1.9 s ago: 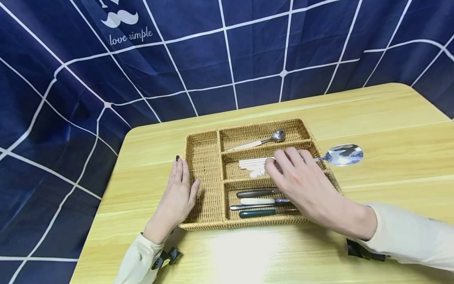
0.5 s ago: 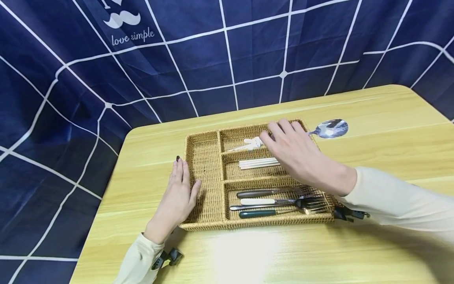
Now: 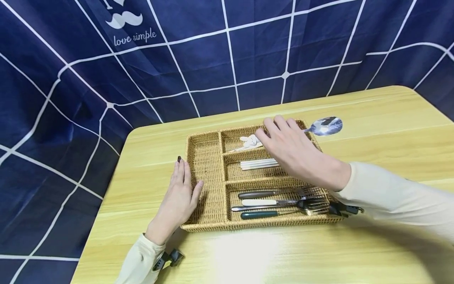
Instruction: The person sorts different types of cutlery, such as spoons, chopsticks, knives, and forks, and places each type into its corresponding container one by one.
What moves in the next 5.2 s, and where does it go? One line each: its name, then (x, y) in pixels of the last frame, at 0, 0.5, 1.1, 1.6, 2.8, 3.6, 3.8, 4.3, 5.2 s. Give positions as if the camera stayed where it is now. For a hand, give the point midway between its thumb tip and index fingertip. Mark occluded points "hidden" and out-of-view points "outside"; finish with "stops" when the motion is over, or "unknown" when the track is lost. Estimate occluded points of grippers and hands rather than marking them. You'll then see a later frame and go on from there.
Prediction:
spoon with white decorative handle: (292, 133) (291, 131) (290, 127) (286, 126) (276, 134) (262, 146) (263, 147) (265, 145) (271, 144)
right hand: (283, 138) (280, 134) (279, 129) (274, 130) (273, 137) (270, 144) (268, 144) (265, 145) (296, 122)

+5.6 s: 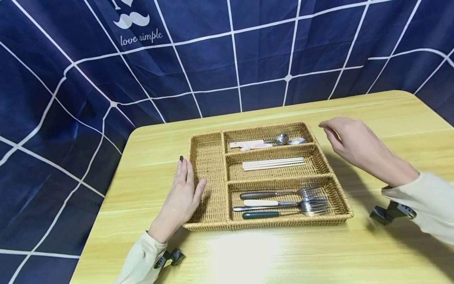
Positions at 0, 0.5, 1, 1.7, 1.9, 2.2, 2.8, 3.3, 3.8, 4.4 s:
metal table knife: (181, 159) (181, 159) (181, 159) (181, 159) (173, 188) (173, 188) (173, 189) (175, 187) (170, 183) (169, 174)
right hand: (330, 127) (334, 152) (331, 157) stops

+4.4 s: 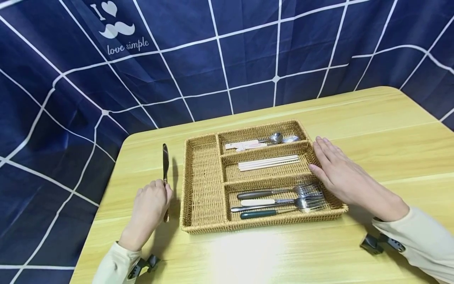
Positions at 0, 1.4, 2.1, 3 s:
metal table knife: (165, 182) (181, 175) (199, 177) (210, 180)
left hand: (169, 191) (186, 185) (205, 187) (215, 183)

